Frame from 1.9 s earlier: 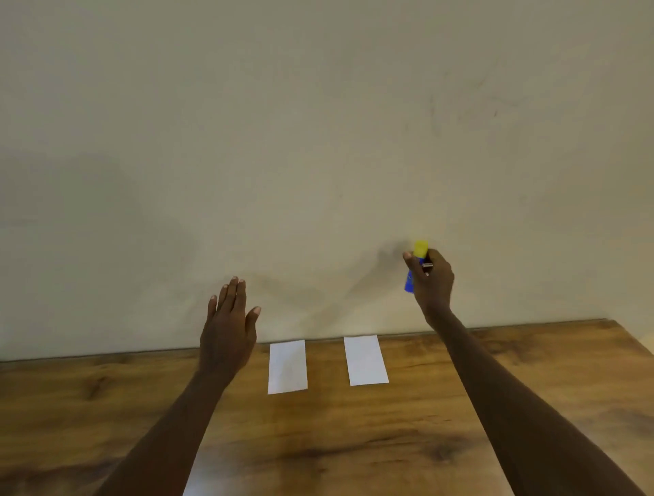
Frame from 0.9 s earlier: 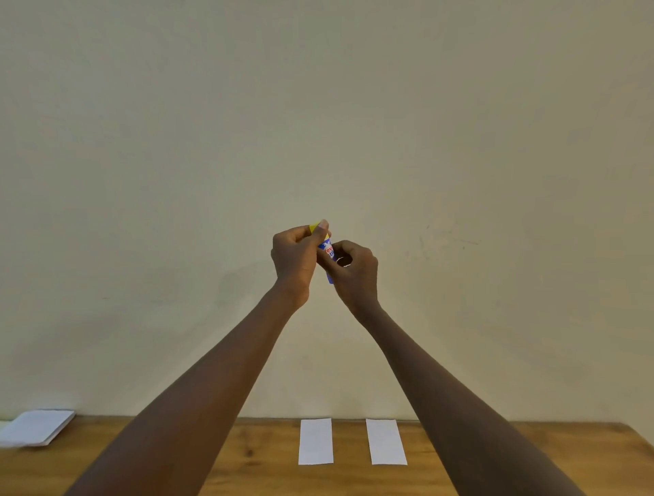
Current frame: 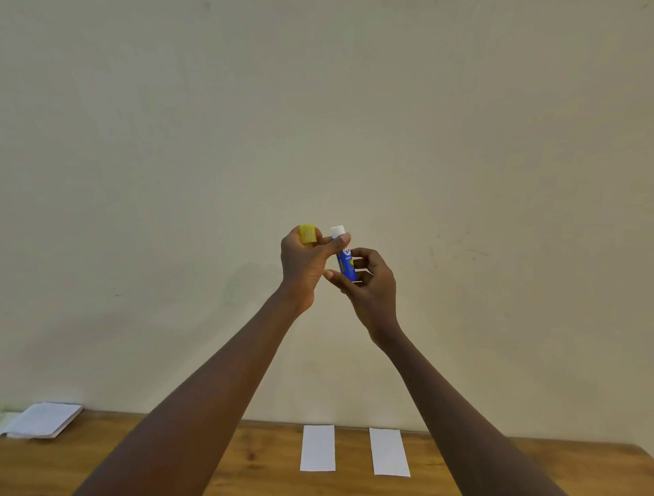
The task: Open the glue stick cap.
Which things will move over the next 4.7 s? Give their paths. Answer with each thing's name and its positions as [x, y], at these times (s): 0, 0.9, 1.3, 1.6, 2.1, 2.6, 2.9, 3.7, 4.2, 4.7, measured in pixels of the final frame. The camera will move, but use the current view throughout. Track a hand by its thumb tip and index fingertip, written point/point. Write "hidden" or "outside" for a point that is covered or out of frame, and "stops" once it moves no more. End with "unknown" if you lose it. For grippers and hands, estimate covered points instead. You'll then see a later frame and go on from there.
blue glue stick: [343, 255] [342, 249] [343, 247] [343, 250] [346, 246] [345, 241] [344, 245] [343, 250] stops
yellow cap: [308, 233] [308, 229] [308, 229] [311, 231] [315, 228] [313, 226] [312, 230] [316, 234] [319, 234] [322, 232]
right hand: [327, 270]/[345, 259] [348, 263]/[345, 257] [344, 263]/[352, 253] [361, 259]/[350, 252] [354, 260]/[341, 260] [350, 261]/[341, 261] [356, 258]/[336, 268] [350, 266]/[333, 276] [361, 262]/[336, 272] [358, 266]/[341, 276]

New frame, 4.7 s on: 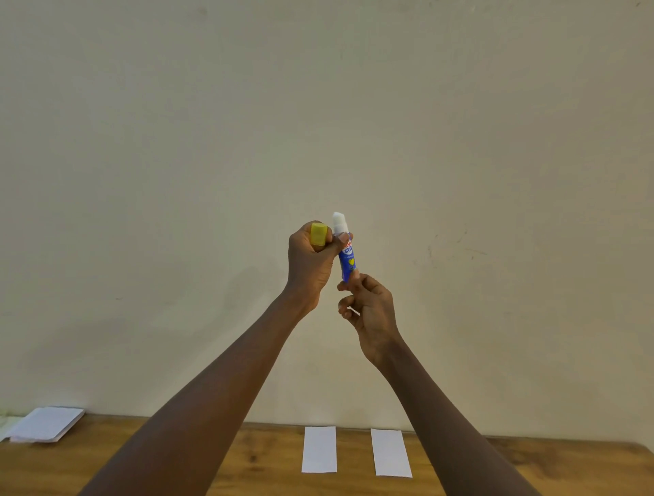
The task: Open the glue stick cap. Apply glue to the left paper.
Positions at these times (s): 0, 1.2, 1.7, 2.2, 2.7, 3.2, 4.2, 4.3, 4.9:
blue glue stick: [345, 250] [344, 386] [326, 437] [344, 481] [344, 481] [329, 484] [323, 481] [322, 484] [331, 476]
yellow cap: [319, 233] [310, 384] [295, 434] [295, 467] [287, 492] [294, 491] stops
small white paper: [320, 449] [320, 449] [319, 445] outside outside outside outside stops
left hand: [342, 235]/[327, 246] [328, 385]/[320, 393] [308, 435]/[302, 431] [313, 478]/[287, 455] outside/[282, 485] outside/[288, 478] outside/[289, 478] stops
right hand: [356, 267]/[338, 276] [335, 392]/[339, 381] [314, 447]/[319, 432] outside/[333, 474] outside/[333, 478] [322, 490]/[322, 477] [309, 488]/[313, 484] [307, 489]/[313, 487] [316, 483]/[323, 478]

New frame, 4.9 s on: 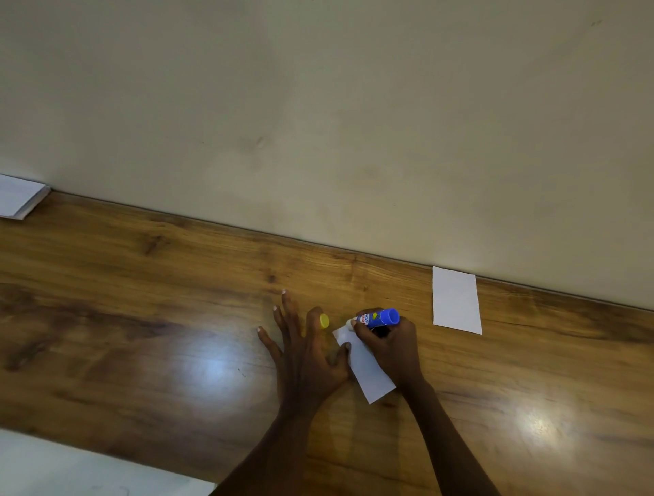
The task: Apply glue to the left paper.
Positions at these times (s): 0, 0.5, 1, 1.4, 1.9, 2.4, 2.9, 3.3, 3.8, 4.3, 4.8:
blue glue stick: [374, 319] [399, 310] [395, 360] [425, 378] [413, 328] [384, 334] [362, 337] [379, 334] [418, 334] [410, 363] [409, 355]
right hand: [354, 324]/[362, 319] [380, 313]/[389, 307] [376, 363]/[398, 336] [390, 364]/[425, 352] [393, 326]/[399, 306] [368, 330]/[364, 324] [345, 332]/[346, 331] [360, 331]/[361, 325] [397, 330]/[402, 322] [386, 362]/[406, 342] [366, 348]/[408, 334]

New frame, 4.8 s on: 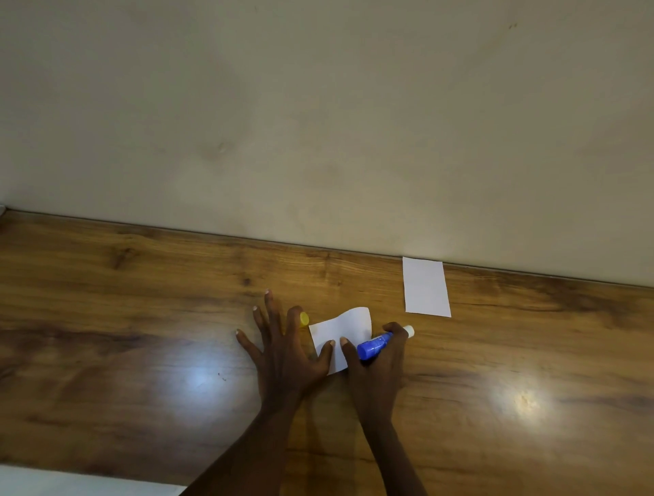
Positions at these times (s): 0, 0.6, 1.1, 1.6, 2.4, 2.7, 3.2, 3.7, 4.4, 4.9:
blue glue stick: [384, 343] [375, 359] [379, 317] [377, 323] [345, 327] [364, 312] [387, 354] [401, 366] [388, 318] [344, 328]
small white paper: [345, 339] [344, 334] [357, 336] [352, 350] [352, 352] [351, 351] [350, 348] [347, 344] [356, 331] [356, 331]
right hand: [343, 341]/[382, 323] [352, 348]/[380, 339] [366, 321]/[370, 304] [349, 313]/[356, 307] [329, 331]/[329, 327] [348, 315]/[350, 307] [365, 360]/[383, 336] [355, 358]/[397, 342] [362, 313]/[369, 301] [329, 325]/[330, 319]

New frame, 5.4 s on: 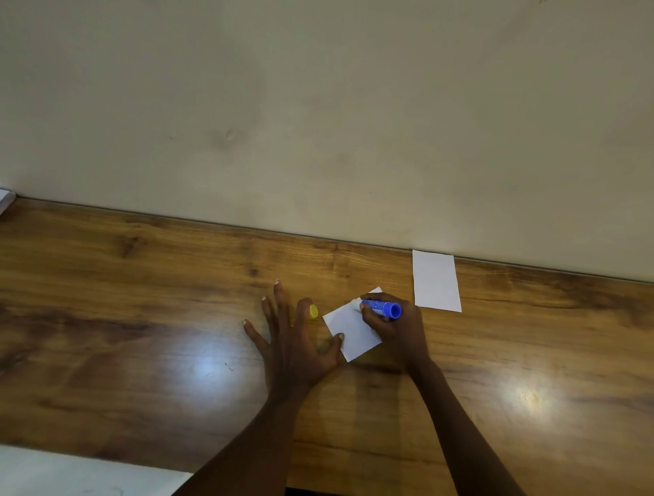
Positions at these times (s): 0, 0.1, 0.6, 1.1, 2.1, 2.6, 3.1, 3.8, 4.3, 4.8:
blue glue stick: [378, 308] [386, 304] [423, 301] [412, 314] [438, 317] [447, 305] [405, 308] [418, 326] [371, 345] [434, 333]
yellow cap: [313, 312] [314, 312] [314, 312] [313, 312] [313, 312] [312, 310] [312, 311] [314, 313] [299, 313] [311, 311]
small white paper: [364, 324] [363, 324] [364, 325] [363, 325] [368, 314] [381, 307] [368, 346] [369, 347] [363, 346] [363, 346]
left hand: [339, 337]/[307, 300] [339, 337]/[307, 300] [339, 338]/[307, 305] [338, 337]/[306, 303] [339, 325]/[308, 302] [339, 324]/[307, 300] [343, 338]/[306, 299] [343, 341]/[309, 303] [323, 314]/[294, 298] [320, 306]/[316, 294]
right hand: [360, 308]/[365, 297] [370, 302]/[374, 291] [400, 296]/[413, 279] [372, 319]/[400, 303] [400, 308]/[433, 301] [415, 300]/[438, 289] [383, 312]/[397, 295] [385, 327]/[401, 315] [352, 338]/[360, 343] [399, 347]/[400, 332]

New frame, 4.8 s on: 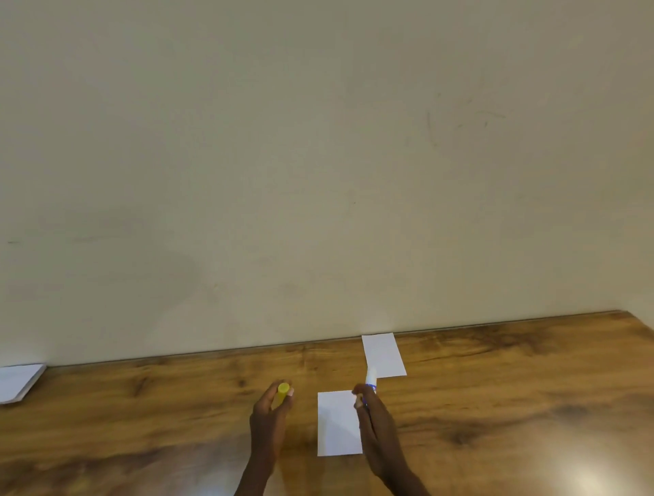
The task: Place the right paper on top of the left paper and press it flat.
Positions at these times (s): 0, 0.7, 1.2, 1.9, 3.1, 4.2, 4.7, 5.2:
blue glue stick: [370, 388] [495, 382] [493, 396] stops
yellow cap: [282, 393] [442, 385] [447, 397] stops
small white paper: [340, 422] [340, 422] [340, 422] [340, 422] [340, 422] [333, 434] [350, 461] [352, 463]
small white paper: [384, 355] [384, 355] [384, 355] [387, 358] [402, 370] [359, 424] [349, 427] [350, 425]
left hand: [291, 392]/[288, 384] [449, 383]/[437, 366] [454, 398]/[440, 375] [383, 372]/[373, 355] [354, 382]/[344, 358] [316, 437]/[323, 442] [325, 446]/[325, 437] [330, 456]/[324, 433]
right hand: [351, 407]/[350, 395] [474, 386]/[481, 369] [480, 412]/[485, 379] [386, 360]/[407, 358] [408, 371]/[417, 366] [365, 408]/[368, 404] [356, 410]/[362, 406] [356, 411]/[362, 402]

